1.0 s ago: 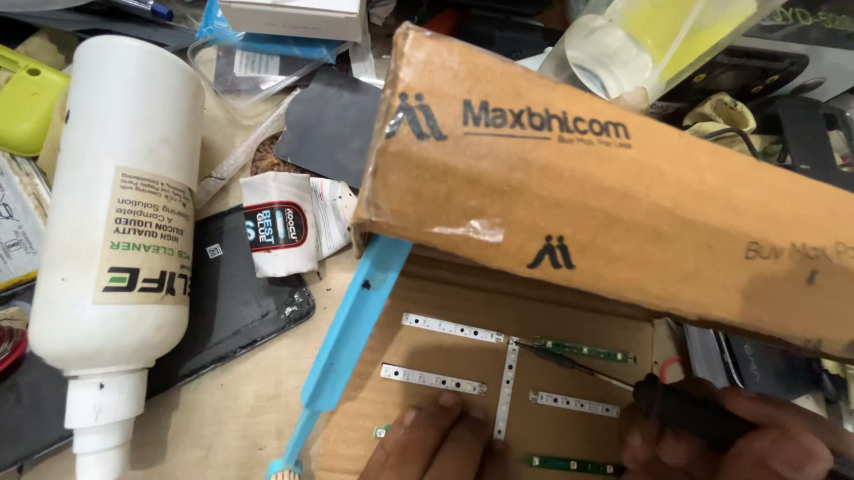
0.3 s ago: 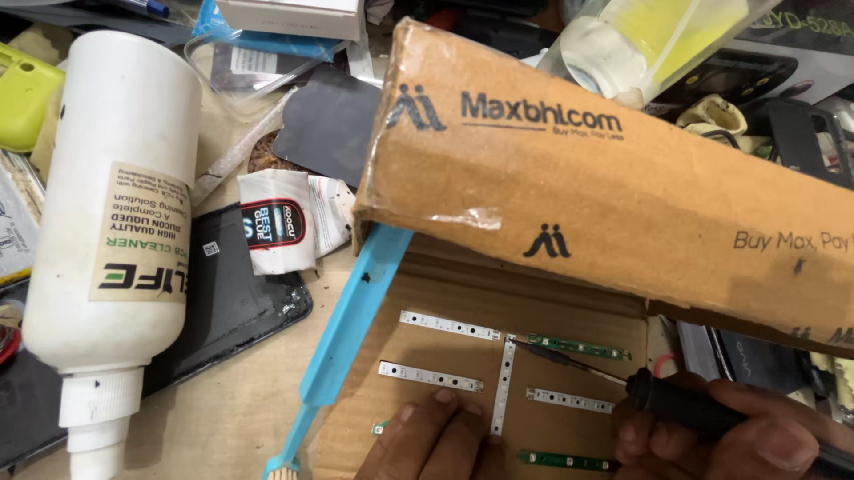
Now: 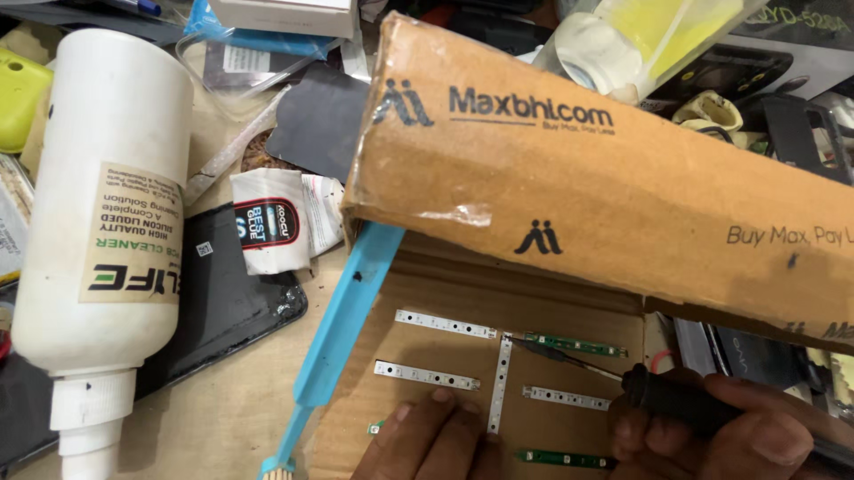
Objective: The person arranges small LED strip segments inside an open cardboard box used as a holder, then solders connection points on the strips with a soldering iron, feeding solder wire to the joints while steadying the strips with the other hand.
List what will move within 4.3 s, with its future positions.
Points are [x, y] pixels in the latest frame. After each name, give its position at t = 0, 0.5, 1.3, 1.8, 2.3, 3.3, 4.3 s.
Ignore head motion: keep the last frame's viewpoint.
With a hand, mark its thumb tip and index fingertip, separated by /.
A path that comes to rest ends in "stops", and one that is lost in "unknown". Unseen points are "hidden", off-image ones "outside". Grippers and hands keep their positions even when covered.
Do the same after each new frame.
black-handled soldering iron: [664, 397] [663, 399] [661, 401] [665, 398] [664, 399] [665, 401] [720, 446]
left hand: [480, 432]/[482, 424] [480, 428]/[482, 424] [477, 427]/[482, 426] [475, 425]/[483, 427] [477, 428]/[481, 429] [482, 436]/[476, 439] [482, 449]/[463, 448]
right hand: [737, 395]/[682, 394] [767, 392]/[716, 373] [721, 376]/[657, 373] [762, 431]/[726, 416] [779, 409]/[734, 403] [752, 394]/[695, 387] [798, 464]/[729, 438]

